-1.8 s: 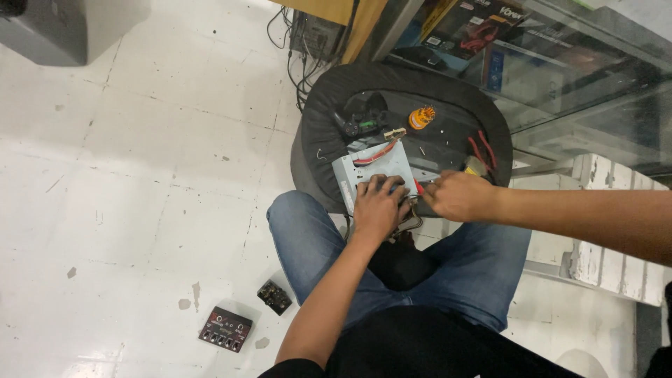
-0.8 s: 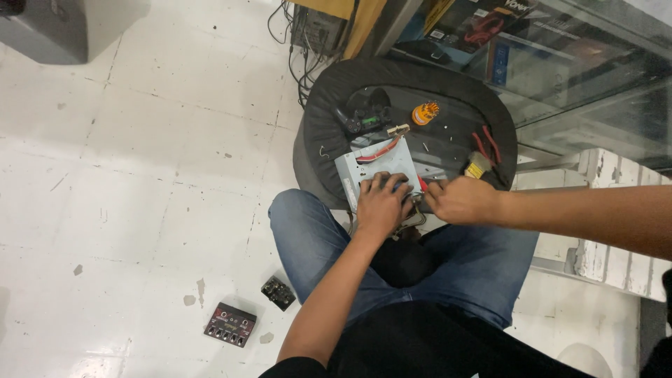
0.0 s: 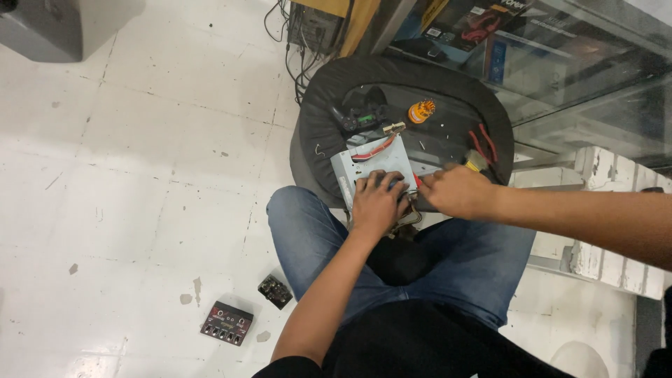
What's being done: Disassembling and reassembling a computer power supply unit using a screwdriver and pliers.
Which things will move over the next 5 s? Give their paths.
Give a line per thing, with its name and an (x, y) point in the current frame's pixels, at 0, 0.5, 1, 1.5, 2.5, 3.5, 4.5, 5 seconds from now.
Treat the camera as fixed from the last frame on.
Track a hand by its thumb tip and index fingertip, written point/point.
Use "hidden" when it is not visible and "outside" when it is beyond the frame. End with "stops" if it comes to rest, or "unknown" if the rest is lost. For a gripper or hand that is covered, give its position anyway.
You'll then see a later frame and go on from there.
grey metal power supply unit with cables: (374, 174) (371, 173) (376, 171) (385, 169) (390, 173) (400, 172) (382, 171) (389, 172)
screwdriver with dark and red handle: (422, 192) (416, 191) (428, 186) (464, 213) (460, 213) (455, 203) (472, 200) (472, 165)
left hand: (406, 199)/(404, 188) (405, 197)/(403, 186) (407, 198)/(402, 185) (415, 203)/(423, 174) (387, 201)/(349, 183) (390, 200)/(369, 170) (380, 141)/(368, 137) (393, 138)/(378, 139)
right hand: (433, 193)/(432, 191) (425, 193)/(422, 190) (428, 188)/(434, 183) (461, 214)/(461, 211) (457, 216)/(456, 210) (453, 208)/(453, 197) (463, 199)/(462, 195) (457, 164)/(459, 168)

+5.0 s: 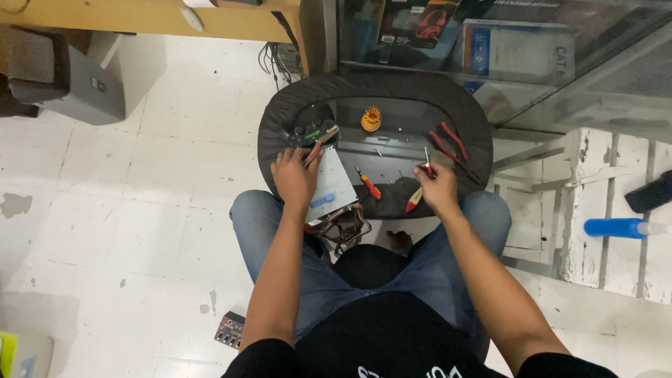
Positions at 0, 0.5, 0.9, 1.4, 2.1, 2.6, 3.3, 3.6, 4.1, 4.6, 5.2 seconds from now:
screwdriver with dark and red handle: (429, 168) (417, 155) (418, 152) (350, 138) (337, 132) (350, 142) (349, 163) (350, 162) (350, 159) (346, 148) (349, 145)
left hand: (321, 153)/(309, 155) (322, 150)/(308, 155) (306, 147)/(293, 137) (324, 155)/(318, 148) (320, 154)/(318, 146) (323, 155)/(321, 146) stops
right hand: (413, 169)/(418, 172) (411, 160)/(417, 157) (411, 163)/(418, 161) (332, 153)/(331, 136) (331, 153)/(325, 131) (350, 150)/(349, 135) (347, 167)/(346, 157) (347, 166)/(347, 157) (348, 164)/(347, 153) (346, 154)/(345, 138) (343, 150)/(351, 138)

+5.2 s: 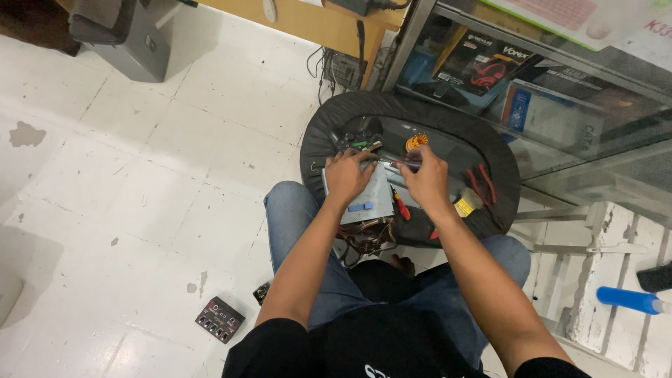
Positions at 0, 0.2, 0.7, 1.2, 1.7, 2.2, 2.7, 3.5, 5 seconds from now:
screwdriver with dark and red handle: (405, 162) (406, 162) (401, 160) (397, 156) (394, 156) (392, 154) (394, 157) (399, 149) (402, 148)
right hand: (399, 165)/(410, 156) (401, 164)/(411, 155) (398, 166)/(406, 154) (396, 161)/(395, 151) (393, 163)/(389, 151) (391, 159)/(387, 147) (390, 159)/(391, 149) (395, 146)/(395, 139) (396, 146)/(402, 141)

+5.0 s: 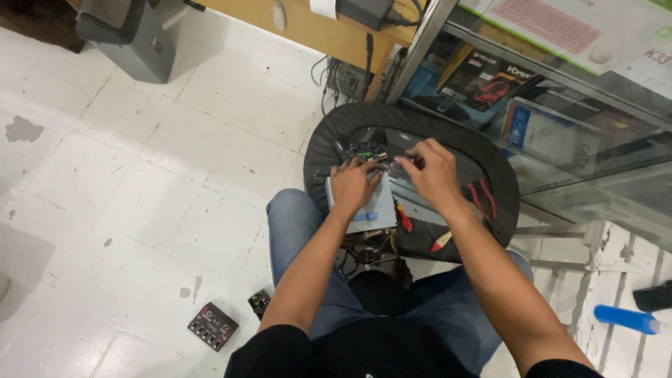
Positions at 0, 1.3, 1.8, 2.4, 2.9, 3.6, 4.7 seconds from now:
screwdriver with dark and red handle: (408, 161) (398, 169) (392, 172) (399, 167) (389, 174) (394, 166) (396, 167)
right hand: (403, 158)/(409, 154) (393, 171)/(398, 166) (386, 175)/(382, 166) (395, 168)/(398, 162) (394, 182)/(399, 188) (395, 167)/(404, 164) (399, 167)/(412, 168)

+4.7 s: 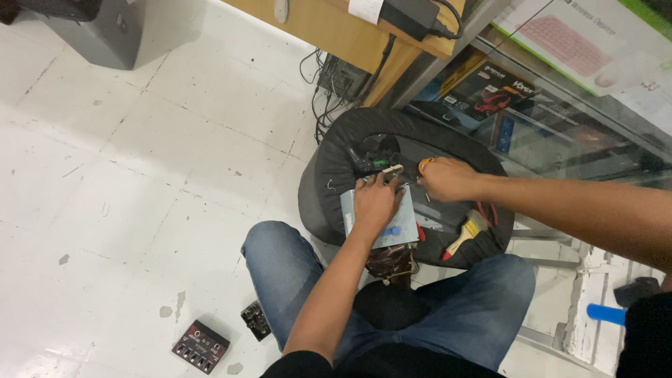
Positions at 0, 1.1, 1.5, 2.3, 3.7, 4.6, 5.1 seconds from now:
right hand: (424, 182)/(435, 183) (422, 189)/(426, 188) (416, 177)/(425, 180) (421, 184)/(429, 187) (422, 191)/(421, 189) stops

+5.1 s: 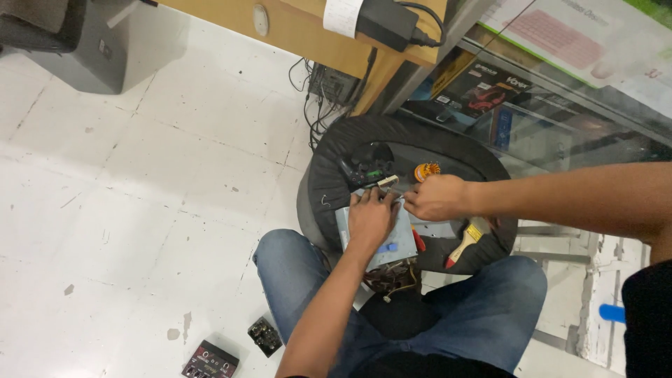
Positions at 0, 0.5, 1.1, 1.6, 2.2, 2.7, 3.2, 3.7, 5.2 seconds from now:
grey metal power supply unit with cables: (377, 232) (378, 230) (383, 233) (377, 230) (385, 232) (396, 241) (391, 237) stops
screwdriver with dark and red handle: (408, 197) (414, 194) (414, 200) (402, 194) (431, 210) (445, 247) (435, 253) (436, 254) (443, 239)
left hand: (397, 206)/(393, 197) (398, 203)/(396, 194) (400, 209)/(398, 197) (396, 204)/(392, 195) (397, 202)/(395, 196) (352, 213)/(331, 198) (378, 245)/(345, 229) (392, 264)/(346, 242) (374, 195)/(367, 194)
right hand: (418, 205)/(418, 204) (415, 198)/(414, 197) (422, 203)/(423, 206) (415, 197)/(417, 200) (429, 214)/(430, 211) (443, 249)/(443, 245) (434, 256)/(434, 251) (434, 255)/(434, 248) (442, 257)/(450, 245)

